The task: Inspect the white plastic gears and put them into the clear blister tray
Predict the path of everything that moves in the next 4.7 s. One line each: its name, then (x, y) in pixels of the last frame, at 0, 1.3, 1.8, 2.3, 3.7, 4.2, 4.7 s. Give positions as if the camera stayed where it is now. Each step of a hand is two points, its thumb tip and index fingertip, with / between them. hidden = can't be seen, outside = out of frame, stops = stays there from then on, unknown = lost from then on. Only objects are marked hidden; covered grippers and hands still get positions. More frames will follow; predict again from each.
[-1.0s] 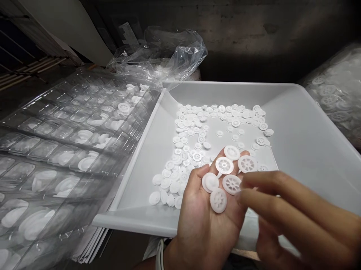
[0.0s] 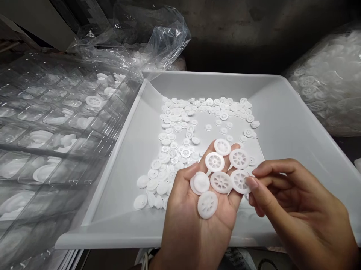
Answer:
left hand: (202, 158)/(216, 142) (202, 162)/(227, 139) (205, 156)/(231, 138) (201, 156)/(228, 140) (207, 165)/(224, 144) (206, 166)/(226, 146) (206, 165)/(231, 145)

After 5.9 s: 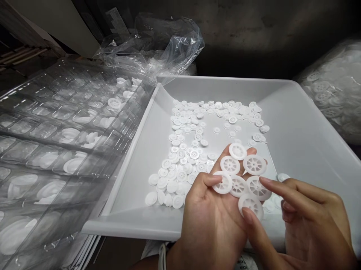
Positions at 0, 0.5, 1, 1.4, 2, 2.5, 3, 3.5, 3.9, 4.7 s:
handful of white plastic gears: (241, 179) (243, 181) (244, 182) (239, 180) (305, 205) (289, 195) (284, 199) (286, 201) (308, 210) (275, 198)
left hand: (223, 173)/(234, 148) (224, 170)/(234, 148) (227, 171)/(235, 148) (221, 167)/(231, 146) (299, 213)/(314, 162) (273, 214)/(293, 211) (254, 184)/(240, 151) (270, 198)/(248, 151) (306, 212)/(280, 160) (235, 167)/(236, 155)
right hand: (246, 202)/(267, 180) (250, 195)/(261, 176) (250, 189)/(257, 170) (258, 194)/(292, 161) (314, 168)/(279, 133) (324, 171)/(295, 135) (336, 179)/(301, 138) (342, 187)/(302, 148) outside/(328, 181) (304, 217)/(320, 182)

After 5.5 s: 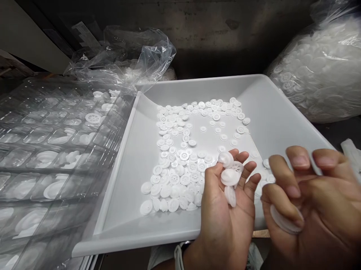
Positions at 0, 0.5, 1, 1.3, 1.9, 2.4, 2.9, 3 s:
handful of white plastic gears: (230, 175) (236, 179) (251, 195) (255, 193) (246, 186) (244, 182) stops
left hand: (221, 158)/(232, 154) (223, 162)/(237, 163) (244, 173)/(265, 183) (238, 162)/(264, 158) (232, 161)/(246, 148) (227, 160)/(235, 148) (224, 159)/(233, 147) (224, 159)/(233, 147)
right hand: (239, 184)/(239, 169) (260, 184)/(254, 180) (253, 185)/(239, 168) (249, 166)/(247, 168) (258, 184)/(255, 178) (262, 165)/(267, 167) (256, 198)/(250, 184) (257, 195)/(251, 185)

